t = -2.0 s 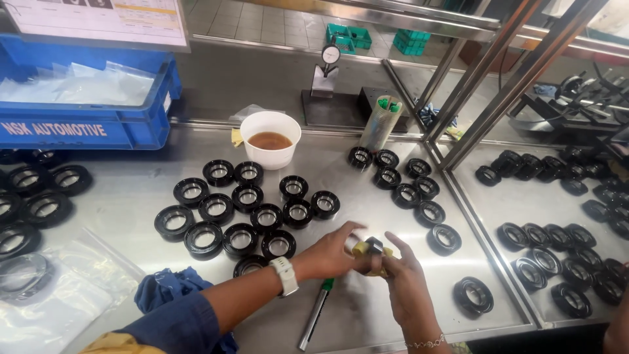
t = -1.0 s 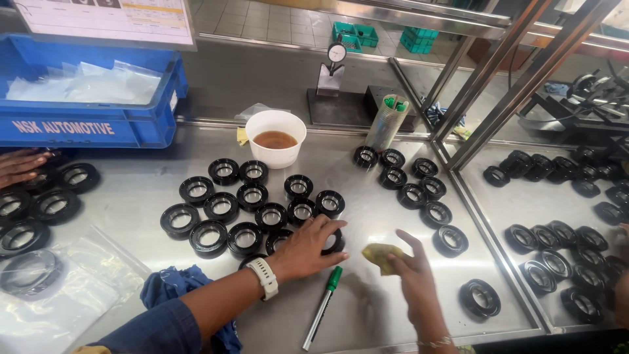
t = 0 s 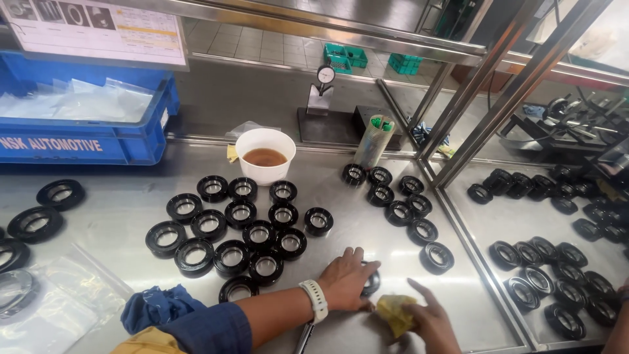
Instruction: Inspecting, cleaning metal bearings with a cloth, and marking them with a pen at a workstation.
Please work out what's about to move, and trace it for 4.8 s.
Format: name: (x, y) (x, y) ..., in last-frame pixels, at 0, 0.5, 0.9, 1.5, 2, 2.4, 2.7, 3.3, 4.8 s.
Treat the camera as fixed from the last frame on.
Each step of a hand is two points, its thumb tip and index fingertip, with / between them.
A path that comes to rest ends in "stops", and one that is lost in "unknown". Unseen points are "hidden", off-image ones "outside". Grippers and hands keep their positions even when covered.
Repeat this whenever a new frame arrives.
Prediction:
yellow cloth: (395, 313) (389, 292) (383, 282) (388, 288) (413, 262) (402, 282) (394, 302) (385, 290) (374, 279)
black metal bearing: (290, 243) (290, 243) (290, 243) (290, 243) (290, 243) (257, 236) (246, 240) stops
black metal bearing: (368, 281) (384, 282) (382, 280) (367, 280) (323, 259) (293, 235) (272, 233) stops
black metal bearing: (436, 257) (436, 257) (436, 257) (436, 257) (439, 256) (436, 258) (350, 272) (356, 267) (322, 270)
left hand: (368, 312)/(376, 268) (387, 301)/(393, 271) (390, 317)/(393, 265) (383, 276)/(379, 266) (331, 275)/(331, 241) (309, 253)/(301, 223) (361, 293)/(361, 248) (368, 279)/(366, 253) (360, 274)/(352, 252)
right hand: (406, 312)/(404, 299) (393, 286)/(400, 266) (396, 283)/(396, 262) (390, 279)/(394, 256) (421, 252)/(424, 250) (409, 270)/(422, 257) (400, 289)/(401, 271) (391, 281)/(400, 266) (378, 269)/(385, 247)

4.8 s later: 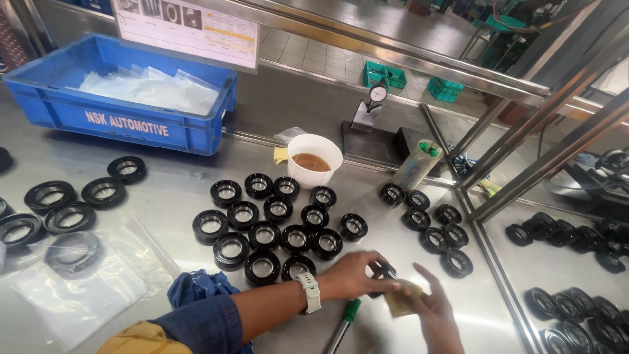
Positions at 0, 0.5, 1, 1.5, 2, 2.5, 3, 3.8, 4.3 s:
yellow cloth: (402, 298) (422, 279) (428, 283) (430, 318) (423, 306) (413, 302) (430, 265) (417, 319) (419, 301)
black metal bearing: (381, 277) (365, 256) (374, 244) stops
black metal bearing: (456, 263) (461, 267) (451, 264) (393, 279) (414, 301) (413, 296) (388, 252) (332, 264) (332, 264)
black metal bearing: (433, 241) (433, 241) (433, 241) (433, 241) (433, 241) (433, 241) (433, 241) (397, 279) (414, 299)
left hand: (395, 290)/(385, 268) (358, 274)/(355, 249) (386, 294)/(389, 264) (395, 300)/(395, 274) (410, 324)/(423, 278) (415, 319)/(406, 287) (391, 271)/(388, 244) (398, 302)/(403, 274) (414, 328)/(423, 286)
right hand: (409, 289)/(416, 268) (431, 267)/(445, 254) (433, 272)/(437, 263) (435, 309)/(445, 299) (426, 302)/(424, 282) (425, 301)/(421, 282) (433, 264)/(442, 245) (426, 311)/(431, 296) (428, 298)/(423, 281)

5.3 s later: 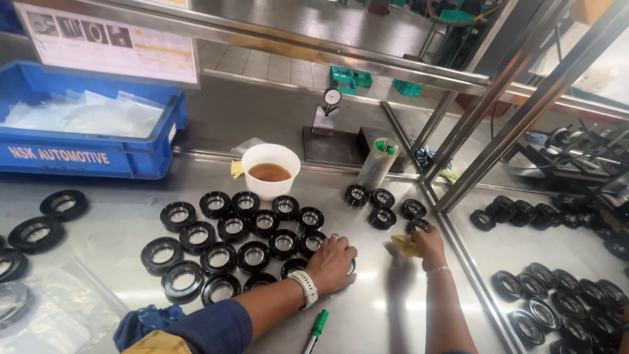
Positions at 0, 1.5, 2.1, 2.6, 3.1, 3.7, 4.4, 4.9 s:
yellow cloth: (405, 245) (394, 299) (400, 255) (382, 266) (403, 295) (393, 273) (388, 275) (352, 215)
black metal bearing: (344, 264) (323, 226) stops
black metal bearing: (420, 228) (392, 299) (358, 247) (304, 241) stops
black metal bearing: (382, 217) (382, 217) (382, 217) (375, 226) (379, 257) (392, 274) (384, 275) (330, 261)
black metal bearing: (356, 196) (356, 196) (356, 196) (356, 196) (356, 196) (356, 196) (356, 196) (348, 185)
left hand: (354, 278)/(351, 255) (396, 325)/(389, 276) (368, 263)/(361, 239) (364, 274)/(363, 227) (384, 283)/(381, 243) (396, 286)/(384, 261) (395, 269)/(383, 278) (341, 277)/(335, 260)
right hand: (411, 236)/(418, 227) (407, 297)/(404, 277) (406, 251)/(410, 234) (381, 254)/(372, 237) (410, 286)/(412, 271) (400, 276)/(401, 258) (398, 278)/(395, 260) (354, 203)/(353, 186)

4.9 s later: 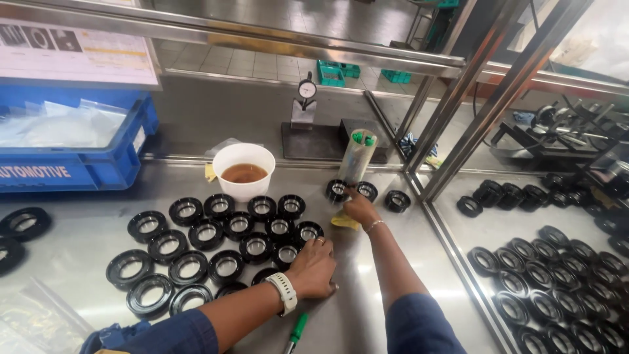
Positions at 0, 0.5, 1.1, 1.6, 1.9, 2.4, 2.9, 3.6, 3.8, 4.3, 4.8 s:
yellow cloth: (345, 220) (400, 297) (391, 301) (387, 291) (367, 225) (383, 297) (403, 302) (398, 295) (396, 262) (376, 267) (390, 313)
black metal bearing: (319, 275) (310, 281) (299, 288) stops
black metal bearing: (337, 191) (360, 272) (379, 304) (369, 292) (330, 275) (287, 345) stops
black metal bearing: (365, 192) (365, 192) (365, 192) (365, 192) (366, 198) (370, 261) (401, 289) (385, 292) (354, 277) (335, 275) (318, 273)
black metal bearing: (397, 201) (397, 201) (397, 201) (397, 201) (397, 201) (397, 201) (397, 201) (397, 201) (397, 201) (368, 242) (377, 292)
left hand: (335, 288)/(328, 271) (359, 295)/(361, 262) (382, 339)/(388, 281) (380, 278)/(373, 291) (336, 286)/(334, 263) (360, 280)/(365, 245) (397, 300)/(397, 277) (398, 284)/(391, 281) (362, 295)/(355, 271) (355, 280)/(358, 236) (380, 309)/(386, 282)
right hand: (346, 208)/(344, 191) (402, 292)/(396, 273) (393, 295)/(393, 274) (393, 284)/(392, 260) (370, 214)/(374, 198) (383, 286)/(374, 264) (408, 298)/(417, 281) (401, 289)/(398, 264) (403, 256)/(400, 235) (383, 249)/(370, 245) (394, 309)/(399, 285)

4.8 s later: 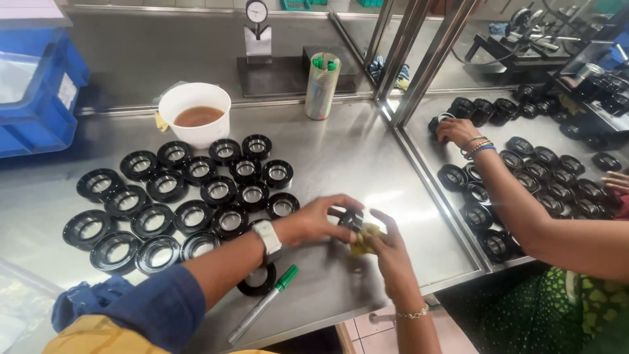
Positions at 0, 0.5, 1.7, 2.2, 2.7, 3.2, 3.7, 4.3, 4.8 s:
yellow cloth: (365, 240) (360, 240) (291, 130) stops
blue cloth: (90, 300) (90, 300) (90, 300) (148, 325) (150, 324) (131, 322) stops
marker pen: (261, 306) (261, 306) (261, 306) (261, 306) (261, 306) (296, 306) (234, 292) (309, 168) (315, 171)
green marker cap: (286, 277) (286, 277) (286, 277) (286, 277) (286, 277) (247, 308) (207, 339) outside outside
black metal bearing: (350, 222) (345, 238) (277, 234) (260, 257) stops
left hand: (354, 238)/(360, 211) (360, 236)/(344, 233) (289, 253)/(291, 219) (142, 277)/(136, 247) (131, 342)/(118, 323) (179, 350)/(167, 289) (219, 339)/outside (152, 350)/(146, 346) (161, 350)/(156, 342)
right hand: (370, 236)/(374, 213) (365, 232)/(362, 209) (304, 145)/(301, 134) outside/(131, 328) outside/(165, 351) (327, 320)/(334, 313) (264, 284)/(270, 283) (300, 177)/(311, 180) (306, 180)/(317, 184)

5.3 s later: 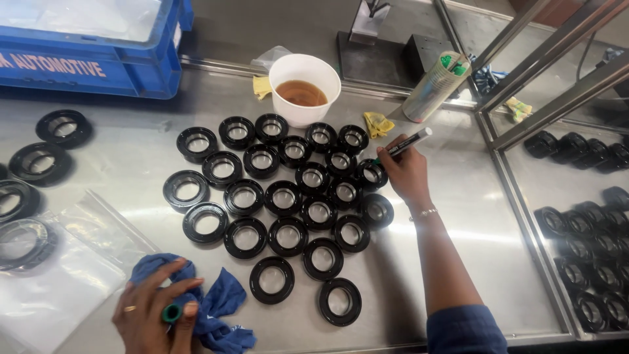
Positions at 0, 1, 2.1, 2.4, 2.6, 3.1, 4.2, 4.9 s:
marker pen: (406, 144) (376, 99) (352, 103) (364, 107) (386, 112) (371, 129) (390, 146) (376, 130)
green marker cap: (172, 313) (181, 305) (196, 154) (202, 155) stops
left hand: (190, 296)/(192, 282) (200, 291)/(196, 279) (210, 146)/(204, 146) (213, 147)/(208, 148) (214, 149)/(209, 147) stops
right hand: (381, 148)/(391, 154) (353, 109)/(364, 113) (333, 112)/(343, 114) (340, 112)/(349, 116) (354, 114)/(363, 119) (344, 136)/(353, 137) (355, 150)/(364, 154) (346, 133)/(356, 135)

